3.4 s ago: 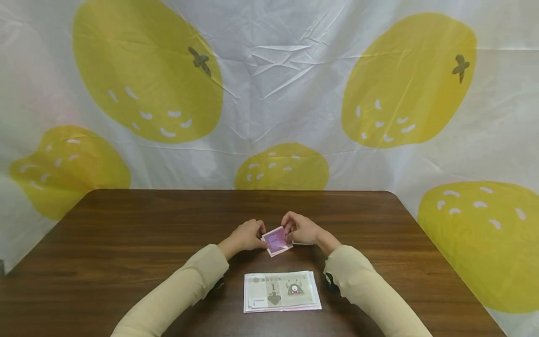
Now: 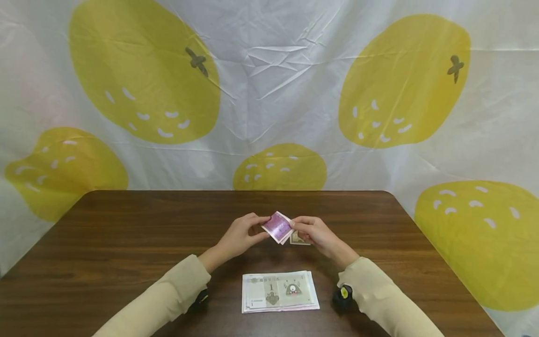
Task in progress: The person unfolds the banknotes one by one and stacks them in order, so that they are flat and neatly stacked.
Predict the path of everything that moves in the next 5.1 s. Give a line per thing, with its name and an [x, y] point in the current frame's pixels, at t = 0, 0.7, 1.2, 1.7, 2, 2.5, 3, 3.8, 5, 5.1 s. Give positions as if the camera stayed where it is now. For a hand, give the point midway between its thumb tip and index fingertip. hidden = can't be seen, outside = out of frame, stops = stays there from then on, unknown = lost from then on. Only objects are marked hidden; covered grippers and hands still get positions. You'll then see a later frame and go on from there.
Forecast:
purple banknote: [279, 227] [278, 229] [270, 218] [274, 232] [275, 244] [278, 269] [280, 286] [280, 291] stops
left hand: [273, 224] [269, 222] [265, 219] [261, 218] [263, 227] [263, 254] [263, 271] [263, 274] [274, 238] [275, 235]
right hand: [292, 222] [291, 222] [290, 223] [293, 230] [294, 237] [296, 252] [297, 265] [299, 273] [310, 228] [310, 227]

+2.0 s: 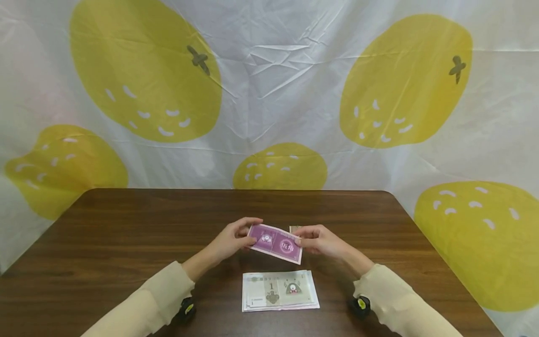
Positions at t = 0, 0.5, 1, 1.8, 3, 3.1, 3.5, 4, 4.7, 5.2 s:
purple banknote: [275, 243] [279, 269] [280, 285] [281, 290] stops
left hand: [264, 226] [264, 253] [264, 270] [263, 273] [274, 237] [276, 235] [282, 227] [289, 229] stops
right hand: [295, 236] [296, 251] [297, 264] [299, 272] [310, 227] stops

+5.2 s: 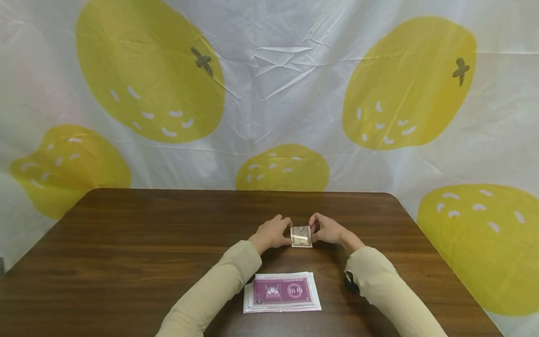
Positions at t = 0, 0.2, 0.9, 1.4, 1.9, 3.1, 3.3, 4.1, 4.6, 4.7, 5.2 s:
light brown banknote: [301, 237] [301, 238] [294, 226] [292, 216] [291, 223] [291, 238] [286, 239] [285, 244] [284, 260] [283, 267] [281, 286]
left hand: [293, 232] [292, 231] [285, 220] [282, 216] [286, 215] [281, 224] [280, 221] [277, 232] [275, 249] [274, 255] [271, 272]
right hand: [312, 229] [311, 228] [304, 219] [303, 216] [304, 220] [302, 227] [303, 227] [305, 233] [305, 245] [305, 250] [304, 268]

